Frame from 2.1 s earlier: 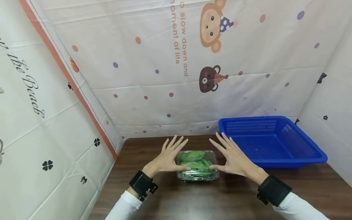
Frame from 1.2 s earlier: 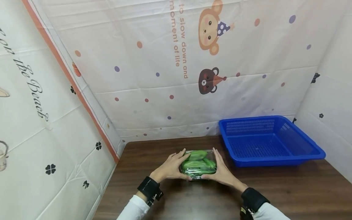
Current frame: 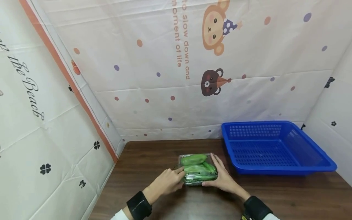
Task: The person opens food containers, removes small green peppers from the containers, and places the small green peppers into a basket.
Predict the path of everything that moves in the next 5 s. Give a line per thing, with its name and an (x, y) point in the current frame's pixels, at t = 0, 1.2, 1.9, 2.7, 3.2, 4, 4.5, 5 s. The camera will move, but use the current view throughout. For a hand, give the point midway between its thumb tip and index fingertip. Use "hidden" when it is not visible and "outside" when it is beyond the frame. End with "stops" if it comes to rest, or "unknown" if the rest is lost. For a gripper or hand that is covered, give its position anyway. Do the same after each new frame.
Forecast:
left hand: (184, 182) (184, 179) (185, 173) (185, 175) (186, 174) (185, 175) (185, 175) (183, 169)
right hand: (208, 169) (213, 169) (221, 181) (222, 177) (222, 174) (220, 136) (221, 138) (218, 138)

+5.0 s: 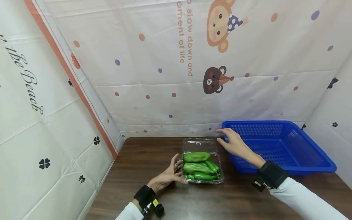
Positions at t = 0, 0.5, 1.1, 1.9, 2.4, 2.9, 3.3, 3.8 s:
plump light green pepper: (196, 157) (196, 157) (196, 157) (195, 159) (195, 159) (196, 150) (207, 131) (230, 117)
left hand: (183, 167) (183, 169) (186, 171) (187, 171) stops
right hand: (219, 136) (214, 140) (202, 144) (197, 160) (196, 161) (197, 152) (209, 132) (233, 116)

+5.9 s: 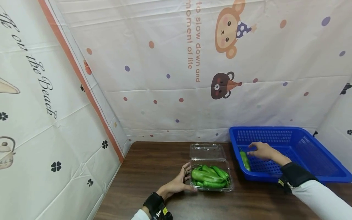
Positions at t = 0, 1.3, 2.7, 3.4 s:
pair of slender green peppers: (219, 172) (217, 170) (214, 167) (215, 162)
right hand: (251, 152) (214, 168) (210, 170) (212, 163)

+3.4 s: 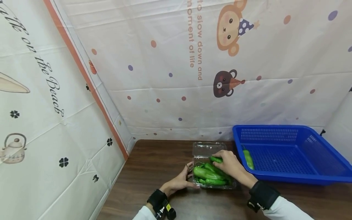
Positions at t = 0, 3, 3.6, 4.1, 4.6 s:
pair of slender green peppers: (218, 161) hidden (259, 163) stops

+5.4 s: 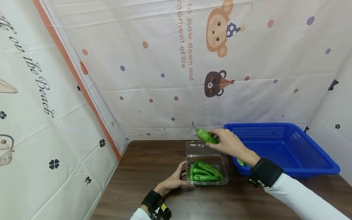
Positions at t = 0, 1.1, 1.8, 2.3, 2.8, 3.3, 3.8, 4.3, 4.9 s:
large light green pepper: (208, 137) (249, 140) (246, 155) (245, 156) (242, 156) stops
long tapered green pepper: (209, 169) (209, 169) (209, 169) (209, 169) (209, 169) (209, 169) (209, 169) (205, 168) (205, 163)
right hand: (208, 140) (250, 143) (249, 152) (248, 154) (245, 142) (221, 137) (204, 158) (204, 169) (203, 163)

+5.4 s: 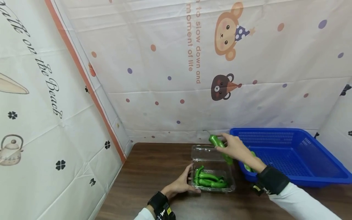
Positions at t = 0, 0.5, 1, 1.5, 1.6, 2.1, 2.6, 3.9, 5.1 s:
long tapered green pepper: (221, 147) (250, 142) (253, 152) (248, 160) stops
slim curved green pepper: (208, 177) (208, 177) (208, 177) (208, 177) (208, 177) (208, 177) (208, 177) (208, 177) (216, 151)
right hand: (218, 143) (249, 136) (253, 145) (248, 155) (248, 155) (249, 149) (230, 138) (204, 179) (212, 146)

